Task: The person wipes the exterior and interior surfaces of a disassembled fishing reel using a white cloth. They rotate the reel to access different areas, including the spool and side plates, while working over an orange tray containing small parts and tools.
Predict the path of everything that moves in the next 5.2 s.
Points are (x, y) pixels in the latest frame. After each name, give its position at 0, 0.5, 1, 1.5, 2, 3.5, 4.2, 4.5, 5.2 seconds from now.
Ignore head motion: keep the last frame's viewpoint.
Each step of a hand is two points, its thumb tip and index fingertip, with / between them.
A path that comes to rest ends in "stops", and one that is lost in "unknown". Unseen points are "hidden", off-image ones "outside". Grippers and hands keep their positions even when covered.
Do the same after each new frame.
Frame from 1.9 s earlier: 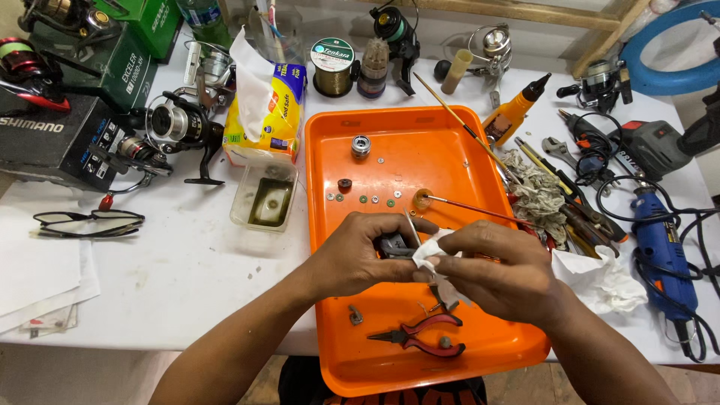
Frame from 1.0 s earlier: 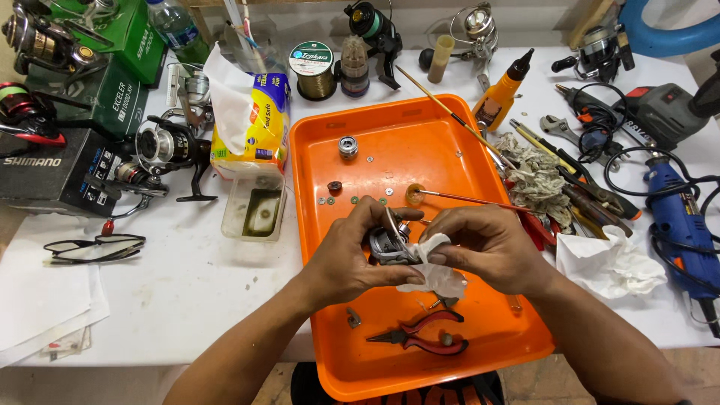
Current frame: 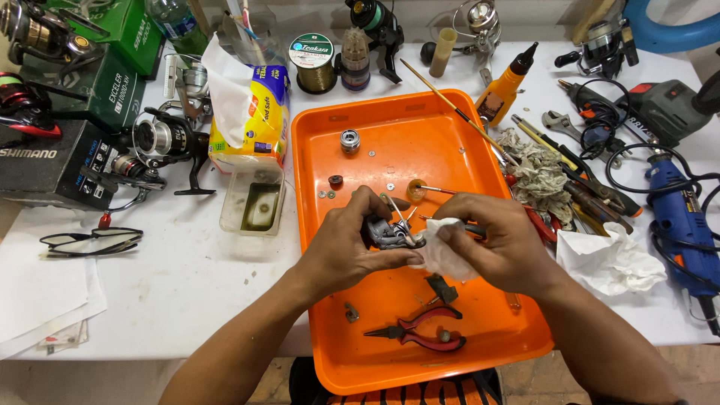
white wiping tissue: (443, 250) (426, 255) (426, 263) (427, 267) (427, 266) (425, 255) (424, 273) (433, 261) (434, 263)
right hand: (440, 226)/(430, 227) (429, 247)/(422, 242) (431, 243)/(429, 234) (433, 242)/(427, 231) (431, 245)/(429, 233) (430, 240)/(424, 237) (436, 241)/(431, 233) (432, 251)/(429, 246) (430, 251)/(422, 247)

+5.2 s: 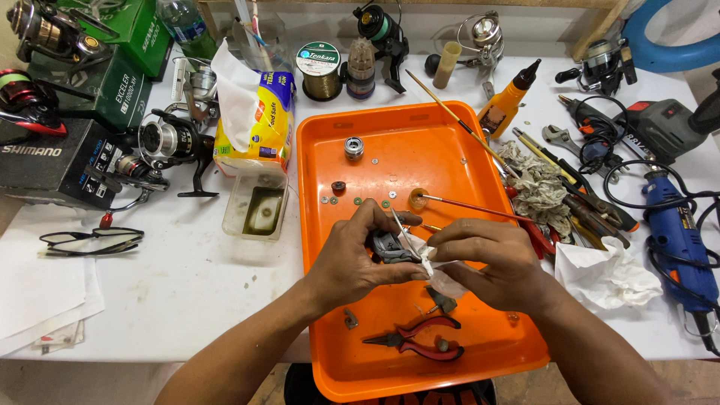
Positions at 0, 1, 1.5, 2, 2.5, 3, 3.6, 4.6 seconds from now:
white wiping tissue: (436, 272) (437, 281) (435, 280) (429, 272) (424, 264) (427, 264) (427, 267) (420, 264)
left hand: (425, 274)/(394, 235) (425, 276)/(396, 237) (424, 271)/(397, 235) (418, 262)/(416, 240) (413, 251)/(412, 240) (412, 255)/(414, 247) (410, 261)/(412, 253) (410, 259)/(416, 243)

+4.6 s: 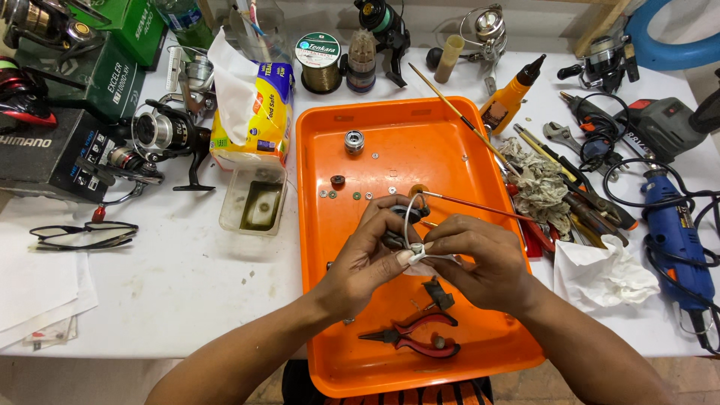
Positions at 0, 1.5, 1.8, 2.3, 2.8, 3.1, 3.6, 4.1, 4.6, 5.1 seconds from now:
white wiping tissue: (422, 262) (418, 265) (417, 264) (421, 265) (420, 268) (419, 264) (418, 260) (417, 239) (418, 246) (431, 265)
left hand: (412, 257)/(417, 240) (405, 262)/(405, 251) (405, 261)/(405, 250) (407, 261)/(410, 245) (408, 264)/(412, 248) (405, 261)/(407, 247) (406, 262)/(407, 246) (407, 261)/(409, 250) (405, 262)/(411, 248) (407, 257)/(411, 242)

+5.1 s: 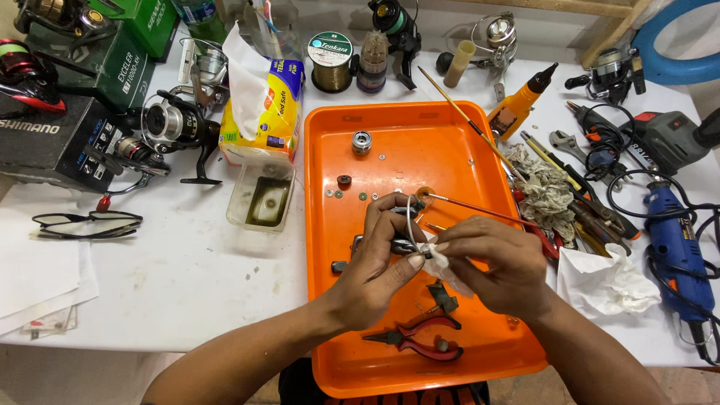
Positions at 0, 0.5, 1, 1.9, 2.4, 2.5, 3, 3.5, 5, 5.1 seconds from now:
gray fishing reel rotor with silver bail wire: (406, 239) (417, 238) (427, 247) (387, 220) (377, 235) (379, 247) (398, 269) (403, 277) (409, 287) (409, 289)
white wiping tissue: (442, 267) (445, 260) (447, 263) (493, 296) (483, 319) (481, 325) (479, 308) (419, 270) stops
left hand: (419, 258)/(423, 243) (405, 230)/(426, 229) (432, 254)/(452, 241) (385, 253)/(390, 168) (377, 267)/(398, 185) (377, 285)/(402, 196) (402, 305)/(419, 216) (409, 297)/(430, 224) (423, 329)/(417, 222) (424, 327)/(429, 241)
right hand: (441, 257)/(441, 252) (446, 242)/(451, 235) (448, 253)/(456, 241) (493, 267)/(484, 263) (489, 326)/(478, 296) (489, 328)/(478, 301) (473, 310)/(482, 283) (434, 280)/(428, 263) (427, 278)/(430, 275) (425, 270)/(430, 271)

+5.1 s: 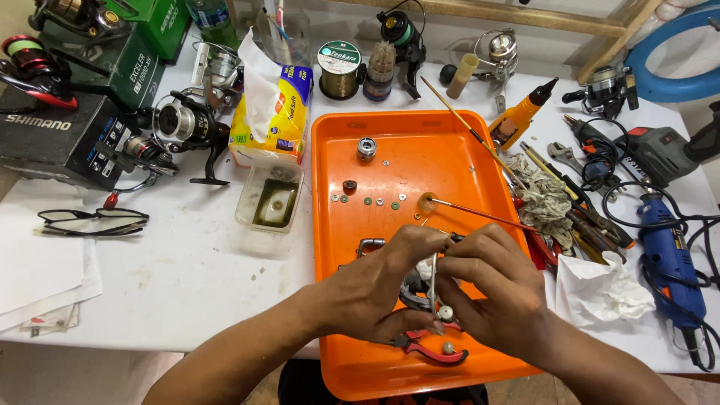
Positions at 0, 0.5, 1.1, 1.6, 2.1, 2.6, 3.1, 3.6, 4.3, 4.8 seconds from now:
gray fishing reel rotor with silver bail wire: (421, 288) (414, 271) (416, 275) (437, 281) (413, 270) (425, 265) (426, 275) (427, 269) (428, 245) (427, 245)
white wiping tissue: (425, 270) (423, 258) (425, 259) (440, 264) (455, 269) (447, 271) (440, 271) (450, 291) (460, 250) (459, 261)
left hand: (435, 325)/(441, 242) (427, 303)/(417, 202) (431, 310)/(433, 223) (434, 295)/(460, 284) (431, 312)/(435, 224) (422, 313)/(425, 206) (431, 315)/(433, 218) (433, 285)/(451, 272) (415, 274)/(407, 181) (417, 291)/(405, 192)
right hand: (436, 270)/(441, 271) (446, 289)/(432, 265) (436, 291)/(435, 272) (439, 281)/(439, 296) (463, 249)/(460, 248) (460, 278)/(454, 264) (456, 300)/(443, 277) (438, 267)/(440, 267) (468, 231)/(457, 216) (446, 249)/(449, 229)

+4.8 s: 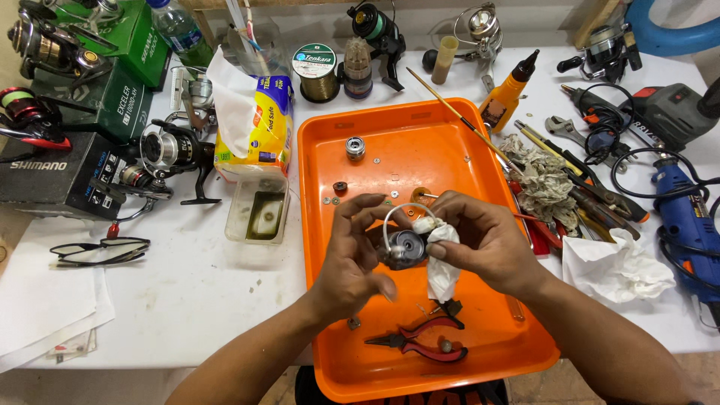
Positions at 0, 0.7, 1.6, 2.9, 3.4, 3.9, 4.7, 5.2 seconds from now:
gray fishing reel rotor with silver bail wire: (404, 246) (372, 224) (393, 260) (404, 268) (397, 249) (398, 267) (381, 245) (375, 253)
white wiping tissue: (441, 259) (462, 247) (405, 248) (432, 255) (423, 263) (422, 255) (416, 271) (401, 260)
left hand: (393, 296)/(379, 194) (355, 240)/(344, 178) (404, 290)/(384, 243) (379, 262)/(388, 237) (385, 250)/(400, 217) (404, 273)/(413, 235) (369, 251)/(393, 200) (376, 258)/(386, 179)
right hand: (426, 248)/(429, 226) (463, 225)/(442, 206) (421, 271)/(413, 251) (427, 270)/(416, 242) (428, 292)/(416, 270) (438, 274)/(419, 250) (414, 293)/(409, 287) (415, 282)/(395, 253)

